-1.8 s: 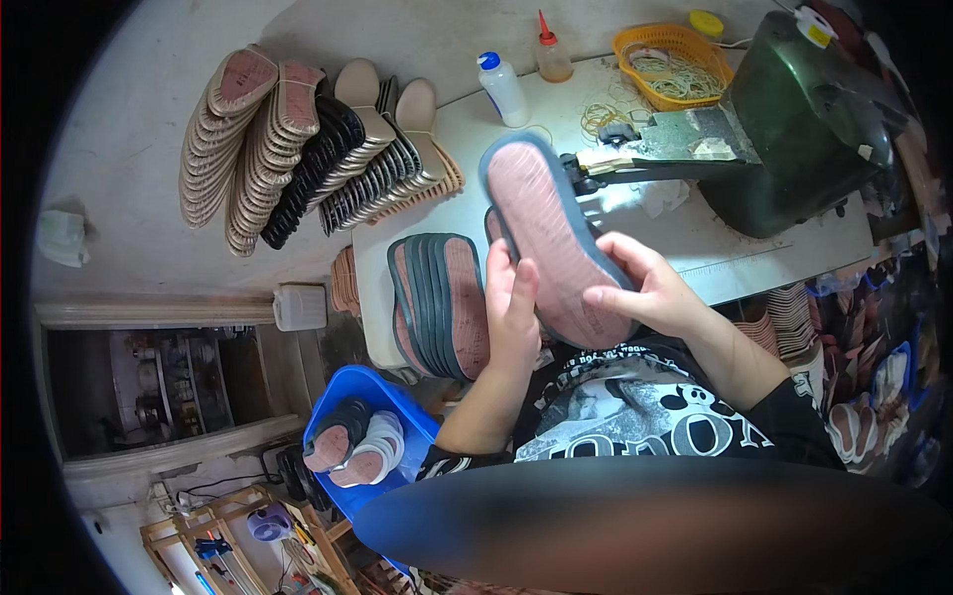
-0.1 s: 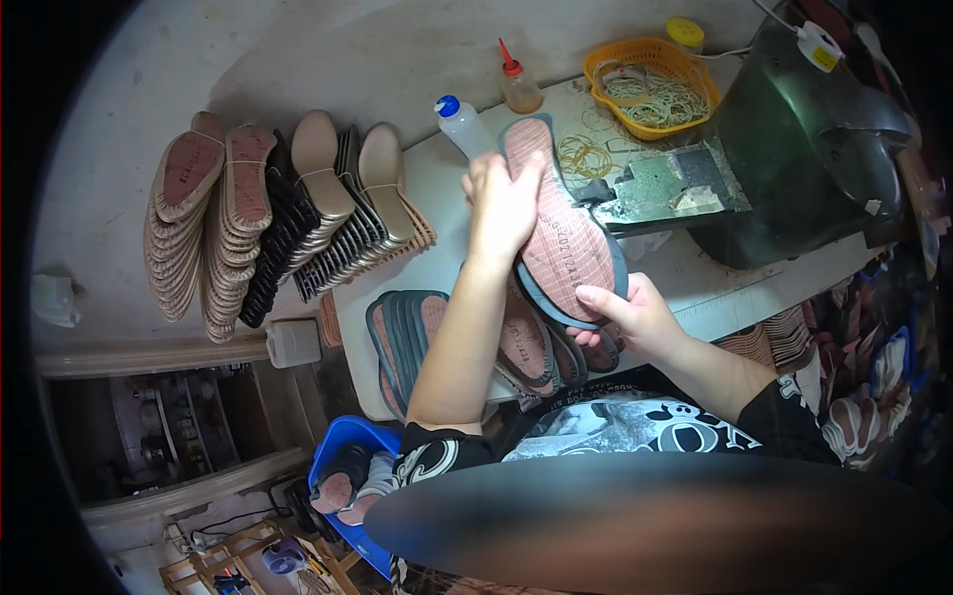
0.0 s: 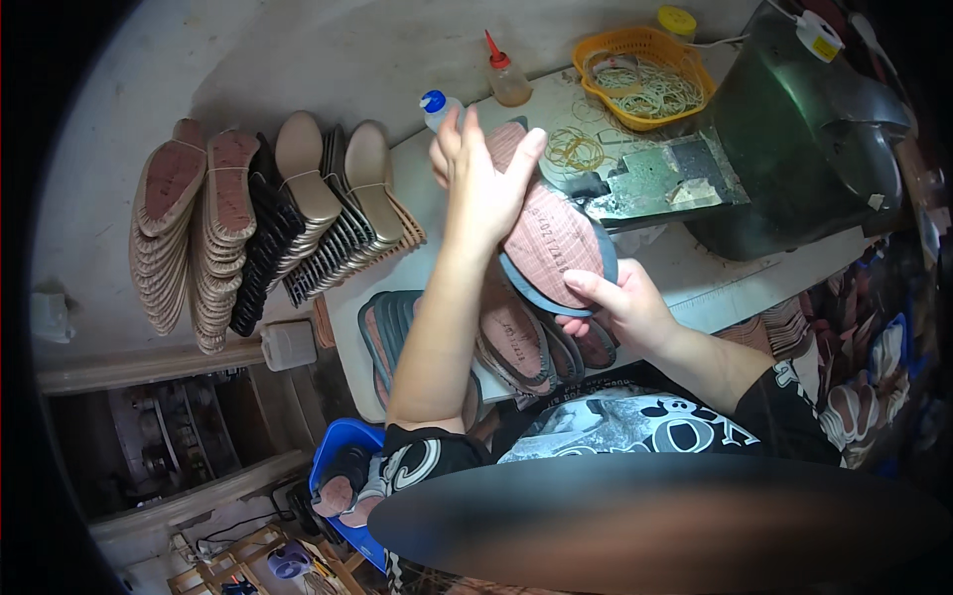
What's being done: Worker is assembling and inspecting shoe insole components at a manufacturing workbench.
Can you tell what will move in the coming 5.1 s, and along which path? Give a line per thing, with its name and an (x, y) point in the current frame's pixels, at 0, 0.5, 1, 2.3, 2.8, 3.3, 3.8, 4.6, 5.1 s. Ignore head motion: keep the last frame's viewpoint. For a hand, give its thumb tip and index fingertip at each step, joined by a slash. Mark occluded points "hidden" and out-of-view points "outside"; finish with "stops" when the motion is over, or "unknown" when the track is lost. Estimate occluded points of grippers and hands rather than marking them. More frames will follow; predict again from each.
pink insole with dark gray edging: (545, 226) (520, 214) (493, 242) (569, 249) (550, 198) (533, 202) (488, 257) (589, 281) (547, 241)
left hand: (547, 153)/(494, 119) (545, 209)/(526, 187) (529, 215)/(499, 213) (547, 206)/(511, 237) (527, 147)/(479, 130) (543, 208)/(527, 180) (537, 227)/(517, 237) (558, 217)/(528, 266) (512, 166)/(508, 200)
right hand: (575, 275)/(558, 293) (570, 254)/(547, 261) (579, 226)/(559, 250) (597, 350)/(593, 353) (584, 264)/(571, 275) (571, 231)/(549, 249) (577, 216)/(546, 240) (626, 317)/(606, 316) (573, 271)/(551, 275)

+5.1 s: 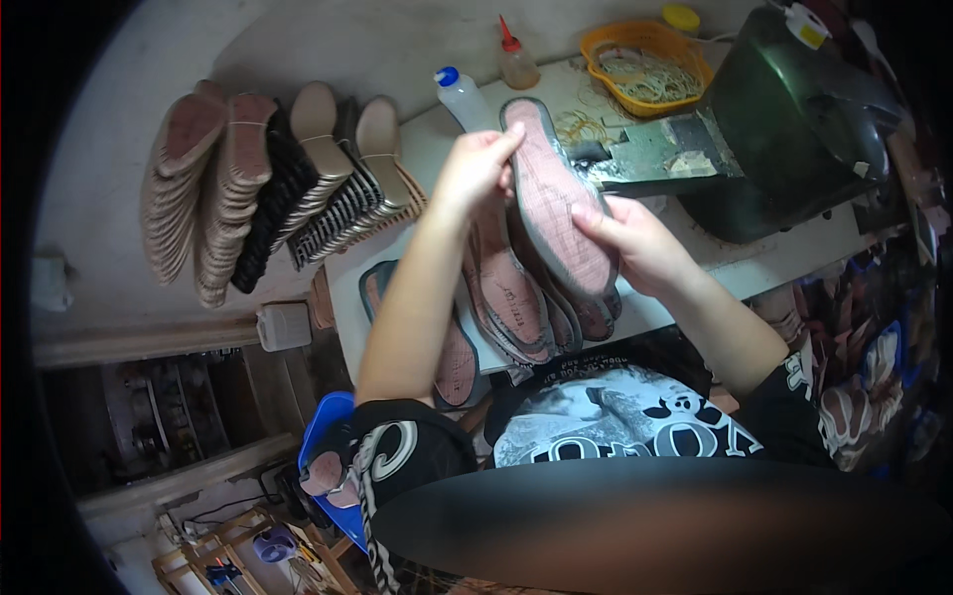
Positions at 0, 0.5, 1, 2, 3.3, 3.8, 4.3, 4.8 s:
pink insole with dark gray edging: (555, 201) (543, 306) (558, 299) (556, 283) (570, 237) (554, 187) (514, 285) (504, 295)
left hand: (526, 131)/(520, 163) (528, 269)/(549, 272) (554, 273)/(569, 280) (568, 273)/(567, 256) (547, 170)/(522, 172) (523, 127)/(501, 144) (486, 255)/(527, 234) (454, 290)/(522, 258)
right hand: (580, 225)/(558, 232) (574, 309)/(582, 298) (592, 292)/(603, 287) (581, 271)/(586, 258) (603, 290)/(583, 289) (584, 228)/(570, 235) (569, 363)/(566, 355) (582, 335)/(590, 317)

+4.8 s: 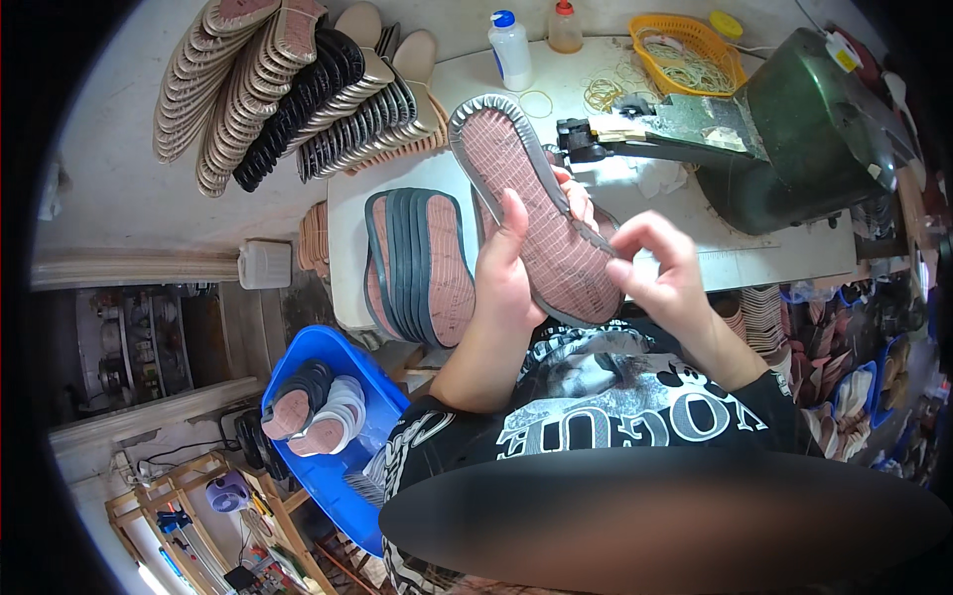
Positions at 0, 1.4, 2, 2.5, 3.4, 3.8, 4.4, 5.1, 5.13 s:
pink insole with dark gray edging: (539, 216) (567, 186) (612, 151) (553, 163) (486, 268) (549, 283) (494, 213) (490, 200) (490, 200)
pink insole with dark gray edging: (448, 268) (448, 268) (448, 268) (448, 268) (448, 268) (448, 268) (448, 268) (417, 256) (435, 248)
left hand: (493, 196)/(566, 179) (542, 149)/(547, 132) (594, 90)/(576, 100) (539, 110)/(539, 100) (457, 243)/(468, 218) (531, 254)/(546, 220) (457, 282)/(417, 253) (431, 274)/(396, 249) (439, 270)/(406, 242)
right hand: (610, 272)/(617, 257) (632, 241)/(611, 215) (651, 183)/(630, 183) (594, 247)/(591, 242) (533, 335)/(559, 324) (547, 302)/(561, 316) (517, 234)/(526, 193) (587, 298)/(578, 282) (589, 295)/(575, 276)

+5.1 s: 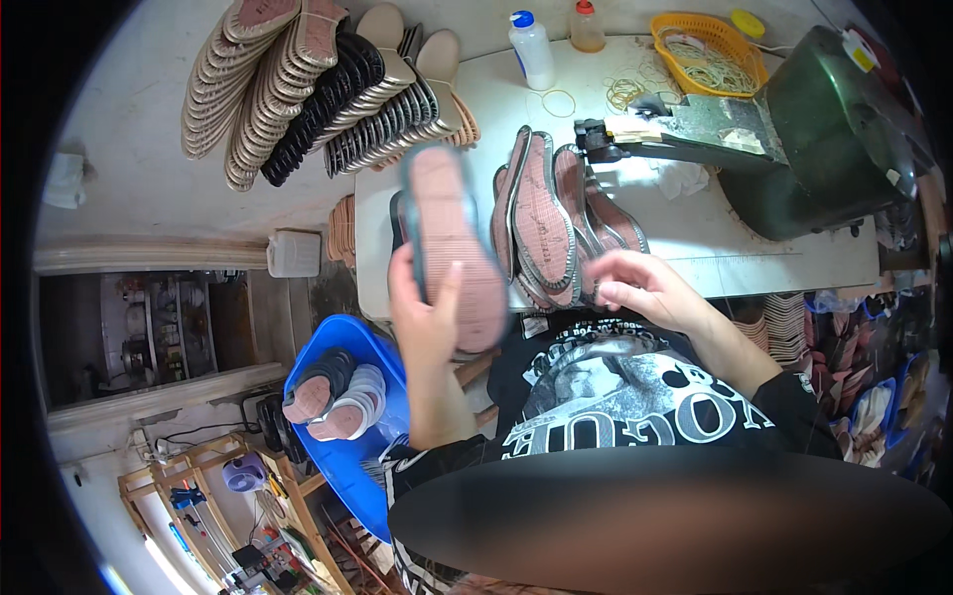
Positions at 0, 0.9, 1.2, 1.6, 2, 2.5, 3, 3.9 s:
pink insole with dark gray edging: (451, 245) (580, 211) (587, 184) (597, 151) (608, 140) (600, 142) (586, 124) (588, 187)
left hand: (456, 267)/(425, 239) (597, 207)/(572, 180) (609, 170)/(583, 144) (592, 110)/(573, 97) (603, 92)/(575, 87) (593, 66)/(550, 65) (603, 124)/(598, 109) (604, 136)/(576, 164)
right hand: (602, 296)/(589, 276) (615, 250)/(607, 252) (608, 224)/(599, 221) (621, 202)/(605, 182) (638, 188)/(623, 173) (615, 193)/(592, 206) (621, 150)/(592, 161) (623, 156)/(606, 168)

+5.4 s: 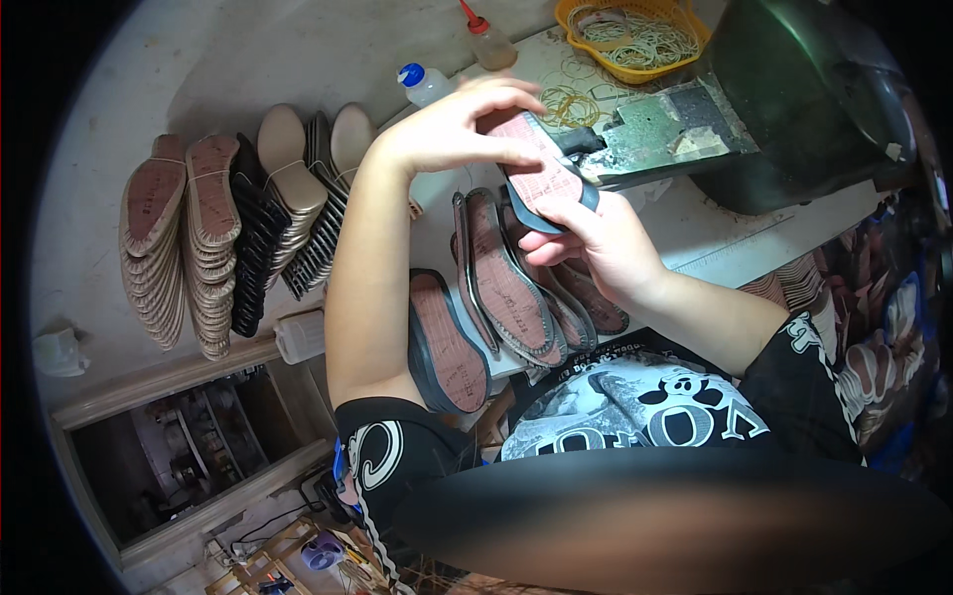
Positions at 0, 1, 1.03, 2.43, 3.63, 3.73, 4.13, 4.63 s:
pink insole with dark gray edging: (529, 161) (534, 283) (537, 288) (576, 236) (477, 314) (482, 306) stops
pink insole with dark gray edging: (445, 341) (445, 341) (445, 341) (445, 341) (445, 325) (425, 341) (484, 338) (550, 337)
left hand: (523, 156)/(526, 104) (561, 200)/(532, 226) (567, 203)/(536, 230) (561, 174)/(533, 228) (476, 356)/(434, 332) (447, 357)/(402, 345) (481, 329)/(460, 292) (567, 310)/(558, 281)
right hand: (548, 202)/(530, 213) (571, 175)/(554, 213) (574, 177)/(558, 217) (612, 248)/(607, 270) (527, 338)/(511, 296) (545, 343)/(531, 305) (532, 366)/(520, 335) (585, 337)/(584, 340)

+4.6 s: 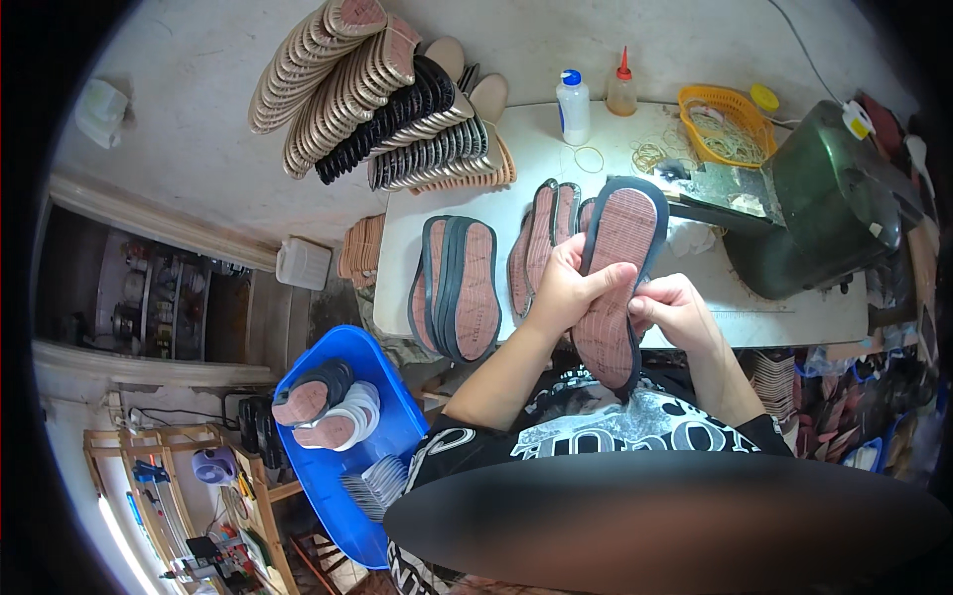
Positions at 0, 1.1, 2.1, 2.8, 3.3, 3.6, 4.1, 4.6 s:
pink insole with dark gray edging: (614, 283) (648, 198) (622, 160) (596, 183) (638, 243) (649, 237) (647, 209) (645, 163)
left hand: (631, 271)/(628, 253) (643, 153)/(615, 155) (628, 168)/(614, 151) (617, 180)/(592, 174) (638, 191)/(613, 219) (638, 213)/(604, 218) (628, 174)/(592, 187) (624, 144)/(612, 104)
right hand: (631, 306)/(623, 315) (659, 247)/(642, 243) (652, 199)/(628, 196) (663, 191)/(638, 195) (643, 241)/(627, 241) (650, 227)/(637, 234) (641, 289)/(627, 298) (643, 209)/(626, 217)

